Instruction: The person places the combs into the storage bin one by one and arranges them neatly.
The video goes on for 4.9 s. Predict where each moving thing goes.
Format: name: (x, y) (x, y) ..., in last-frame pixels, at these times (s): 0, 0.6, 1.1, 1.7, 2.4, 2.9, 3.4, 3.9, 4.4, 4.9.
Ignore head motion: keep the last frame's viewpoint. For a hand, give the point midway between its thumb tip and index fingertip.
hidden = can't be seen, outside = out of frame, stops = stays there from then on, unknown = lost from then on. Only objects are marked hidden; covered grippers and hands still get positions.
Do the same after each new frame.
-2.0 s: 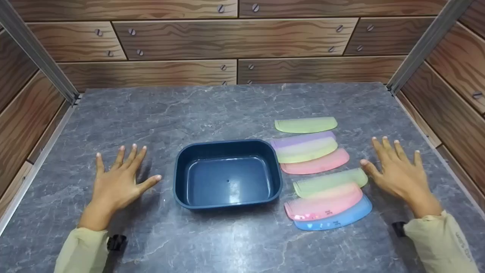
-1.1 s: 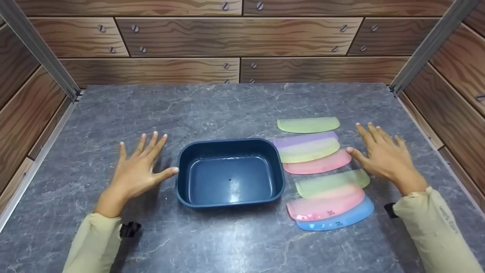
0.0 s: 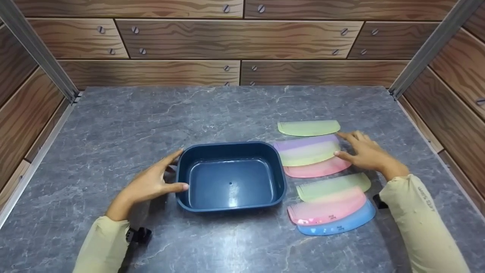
light green comb: (309, 154) (309, 154) (309, 154) (310, 153) (313, 153) (314, 153) (314, 151) (318, 149) (323, 144) (296, 146)
right hand: (339, 147) (336, 149) (334, 151) (335, 151) (340, 151) (341, 150) (346, 151) (351, 149) (360, 146) (336, 147)

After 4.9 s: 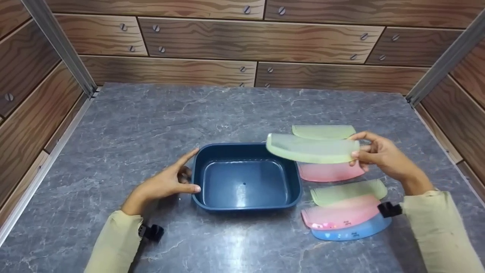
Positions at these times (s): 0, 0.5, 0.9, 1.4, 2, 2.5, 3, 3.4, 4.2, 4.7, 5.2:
light green comb: (313, 149) (283, 168) (269, 177) (254, 188) (249, 192) (247, 193) stops
right hand: (354, 152) (326, 165) (310, 171) (292, 179) (287, 185) (286, 187) (292, 186) (298, 185) (326, 182) (352, 187) (372, 192)

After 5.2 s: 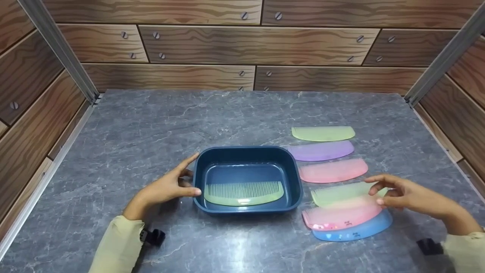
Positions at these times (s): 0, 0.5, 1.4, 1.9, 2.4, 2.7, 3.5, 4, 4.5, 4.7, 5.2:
pink printed comb: (343, 214) (343, 214) (343, 214) (343, 214) (346, 211) (347, 212) (348, 214) (351, 212) (360, 208) (360, 202) (351, 183)
right hand: (372, 192) (380, 194) (378, 200) (377, 203) (383, 205) (385, 206) (389, 209) (395, 204) (408, 203) (408, 199) (402, 189)

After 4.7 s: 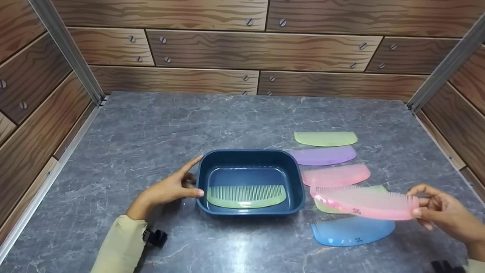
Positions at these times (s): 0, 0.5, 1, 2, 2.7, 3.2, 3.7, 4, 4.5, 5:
pink printed comb: (364, 204) (356, 186) (338, 176) (293, 173) (271, 176) (260, 175) (254, 177) (254, 176) (252, 173) (250, 170)
right hand: (411, 205) (405, 194) (386, 186) (340, 183) (317, 180) (300, 174) (293, 171) (291, 171) (289, 168) (289, 166)

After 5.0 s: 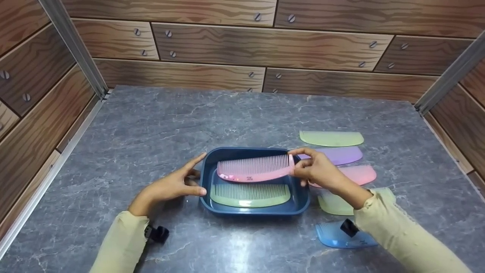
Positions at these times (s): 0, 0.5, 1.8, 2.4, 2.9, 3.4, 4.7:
pink printed comb: (255, 169) (251, 179) (251, 179) (251, 179) (250, 182) (250, 179) (251, 177)
right hand: (295, 166) (296, 165) (284, 170) (269, 186) (264, 194) (263, 195) (260, 201)

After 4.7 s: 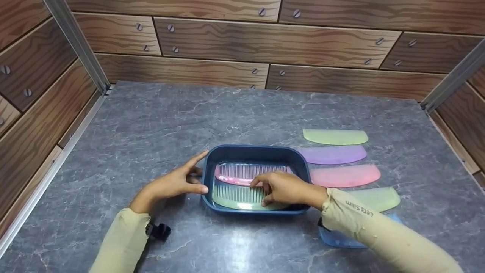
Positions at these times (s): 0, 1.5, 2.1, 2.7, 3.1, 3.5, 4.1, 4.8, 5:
light green comb: (369, 198) (369, 198) (369, 198) (369, 198) (369, 198) (369, 198) (369, 198) (371, 207) (373, 208)
right hand: (263, 199) (300, 181) (352, 180) (379, 178) (390, 183) (389, 190) (386, 195) (391, 197) (392, 197)

